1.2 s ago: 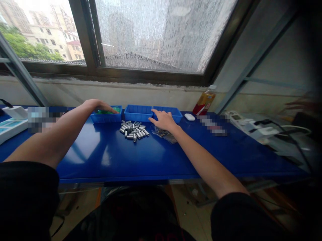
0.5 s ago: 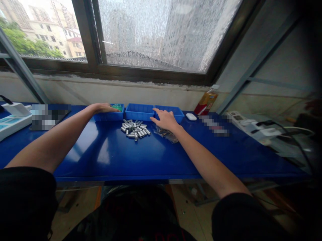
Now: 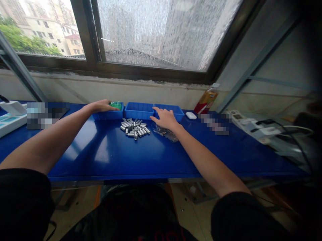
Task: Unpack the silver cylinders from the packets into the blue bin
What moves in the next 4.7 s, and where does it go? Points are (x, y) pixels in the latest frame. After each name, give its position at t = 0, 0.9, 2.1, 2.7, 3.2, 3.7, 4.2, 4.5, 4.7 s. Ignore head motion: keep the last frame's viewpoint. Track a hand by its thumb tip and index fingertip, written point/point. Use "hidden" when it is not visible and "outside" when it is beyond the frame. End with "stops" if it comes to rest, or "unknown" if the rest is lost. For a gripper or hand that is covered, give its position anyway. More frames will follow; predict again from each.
bunch of green packets: (114, 106) (107, 87) (124, 139) stops
left hand: (119, 110)/(113, 109) (113, 84)/(109, 86) (120, 123)/(126, 113) (134, 126)/(133, 116) (129, 113)/(125, 102) (128, 113)/(128, 104) (128, 115)/(128, 108) (128, 114)/(130, 107) (130, 116)/(133, 116)
right hand: (151, 117)/(153, 108) (152, 117)/(153, 107) (151, 113)/(152, 106) (158, 130)/(155, 123) (151, 112)/(154, 102) (149, 113)/(152, 104) (155, 116)/(152, 106) (158, 116)/(153, 106) (143, 115)/(137, 110)

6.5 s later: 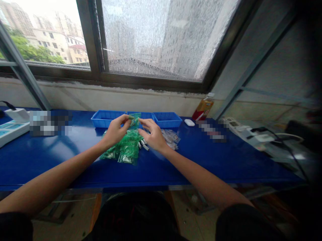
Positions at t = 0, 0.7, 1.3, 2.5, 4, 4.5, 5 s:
small green packet: (134, 120) (125, 111) hidden hidden hidden (113, 118) (113, 118)
small green packet: hidden hidden hidden (130, 134) (138, 123) (142, 115) (147, 118)
left hand: (131, 121)/(134, 121) (124, 113)/(125, 116) (130, 125)/(132, 125) (126, 131)/(125, 131) (136, 120)/(138, 129) (138, 118)/(138, 119) (143, 117)/(144, 120)
right hand: (140, 127)/(137, 120) (147, 126)/(138, 119) (148, 129)/(141, 126) (137, 134)/(138, 132) (142, 124)/(136, 122) (146, 117)/(142, 121) (148, 122)/(148, 127)

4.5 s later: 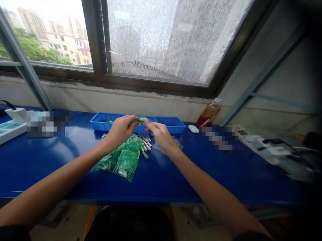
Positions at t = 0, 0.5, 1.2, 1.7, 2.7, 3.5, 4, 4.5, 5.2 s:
small green packet: (142, 120) (147, 124) (126, 111) (111, 122) (111, 122) (111, 122) (111, 122) hidden hidden
small green packet: hidden hidden hidden hidden (136, 130) (136, 131) (143, 127) (131, 123) (134, 129)
left hand: (138, 123)/(138, 124) (143, 122)/(144, 126) (123, 112)/(125, 110) (107, 129)/(106, 130) (133, 124)/(136, 135) (131, 120)/(135, 137) (137, 136)/(141, 132) (129, 121)/(129, 123) (132, 126)/(129, 130)
right hand: (146, 122)/(142, 127) (148, 128)/(148, 133) (138, 141)/(134, 134) (137, 143)/(135, 137) (144, 133)/(138, 130) (143, 134)/(137, 130) (144, 128)/(140, 133) (139, 135)/(134, 128) (142, 136)/(131, 127)

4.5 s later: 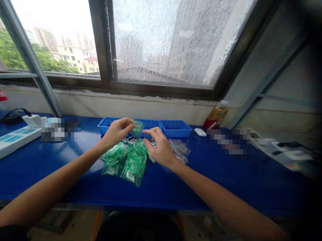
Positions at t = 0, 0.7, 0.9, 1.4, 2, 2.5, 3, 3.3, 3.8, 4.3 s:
small green packet: (137, 127) (140, 133) (127, 121) (118, 127) (118, 127) (118, 127) (118, 127) (118, 127) (118, 127) hidden
small green packet: hidden hidden hidden hidden hidden hidden (123, 146) (122, 145) (121, 146) (144, 138)
left hand: (136, 126)/(136, 127) (139, 130)/(136, 135) (125, 122)/(125, 121) (137, 138)/(136, 138) (132, 144)/(133, 144) (125, 143)/(128, 143) (127, 152)/(131, 147) (125, 149)/(126, 146) (126, 149)/(124, 144) (139, 139)/(139, 139)
right hand: (146, 139)/(141, 132) (149, 140)/(138, 132) (146, 143)/(138, 134) (144, 148)/(141, 139) (144, 142)/(144, 141) (142, 148)/(142, 145) (144, 147)/(143, 143) (143, 148)/(142, 144) (142, 149)/(142, 145) (149, 131)/(141, 142)

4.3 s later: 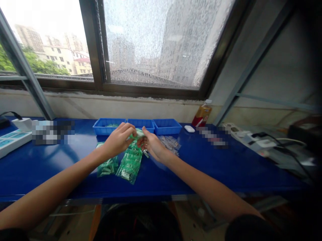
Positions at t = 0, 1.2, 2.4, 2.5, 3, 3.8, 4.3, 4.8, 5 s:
small green packet: (138, 135) (139, 131) (133, 135) (134, 134) (137, 128) (136, 129) (136, 129) (131, 134) (112, 113)
left hand: (133, 136)/(134, 136) (134, 138)/(138, 137) (131, 126)/(133, 139) (134, 131)/(133, 138) (134, 131)/(131, 130) (133, 131)/(131, 132) (134, 131)/(131, 131) (133, 131)/(130, 135) (114, 116)/(113, 117)
right hand: (142, 127)/(136, 138) (144, 128)/(139, 136) (138, 138)/(133, 133) (139, 139)/(133, 133) (139, 134)/(140, 134) (140, 134)/(141, 137) (140, 135)/(141, 139) (146, 138)/(138, 135) (150, 138)/(143, 136)

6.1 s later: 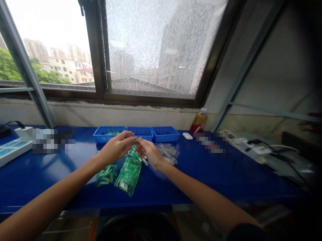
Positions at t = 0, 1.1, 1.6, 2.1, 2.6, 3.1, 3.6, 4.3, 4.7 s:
bunch of green packets: (122, 172) (122, 172) (122, 172) (122, 172) (122, 172) (122, 172) (122, 172) (119, 167) (126, 153)
small green packet: (136, 141) (142, 142) (136, 135) (135, 138) (132, 141) (139, 142) (121, 129) (112, 133) hidden
left hand: (130, 142)/(136, 137) (136, 149)/(140, 145) (136, 143)/(132, 147) (131, 139)/(132, 137) (128, 132)/(134, 146) (137, 150)/(141, 145) (121, 129)/(120, 133) (110, 165)/(113, 152) (125, 142)/(123, 143)
right hand: (139, 141)/(136, 148) (145, 136)/(143, 144) (143, 140)/(139, 135) (138, 142)/(137, 143) (139, 145)/(134, 142) (142, 138)/(139, 148) (142, 146)/(140, 131) (122, 192)/(115, 169) (135, 152)/(134, 142)

